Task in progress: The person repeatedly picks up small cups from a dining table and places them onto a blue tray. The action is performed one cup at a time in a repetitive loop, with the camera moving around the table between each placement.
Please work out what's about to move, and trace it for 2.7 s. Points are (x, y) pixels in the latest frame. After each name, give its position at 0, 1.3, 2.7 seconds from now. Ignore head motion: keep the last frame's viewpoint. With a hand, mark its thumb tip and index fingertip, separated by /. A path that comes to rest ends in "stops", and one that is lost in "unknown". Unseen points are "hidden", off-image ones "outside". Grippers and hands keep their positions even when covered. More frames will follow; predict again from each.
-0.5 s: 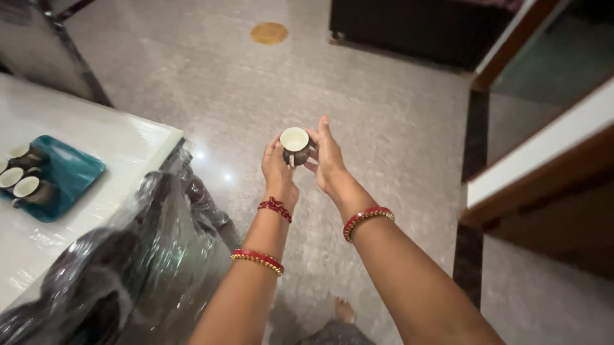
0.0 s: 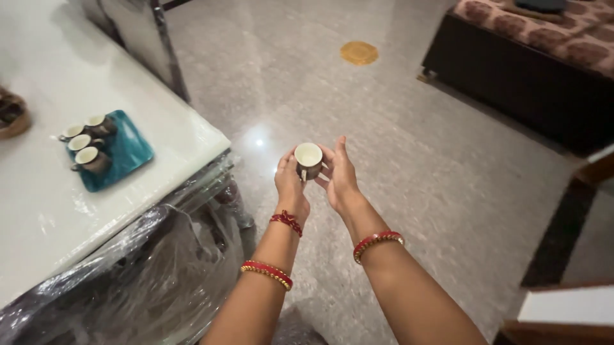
small dark cup with cream interior: (308, 160) (172, 88) (72, 137)
left hand: (292, 156)/(297, 147) (158, 93)/(158, 88) (63, 148)/(59, 144)
right hand: (344, 139)/(313, 145) (182, 56)/(166, 78) (63, 107)/(66, 132)

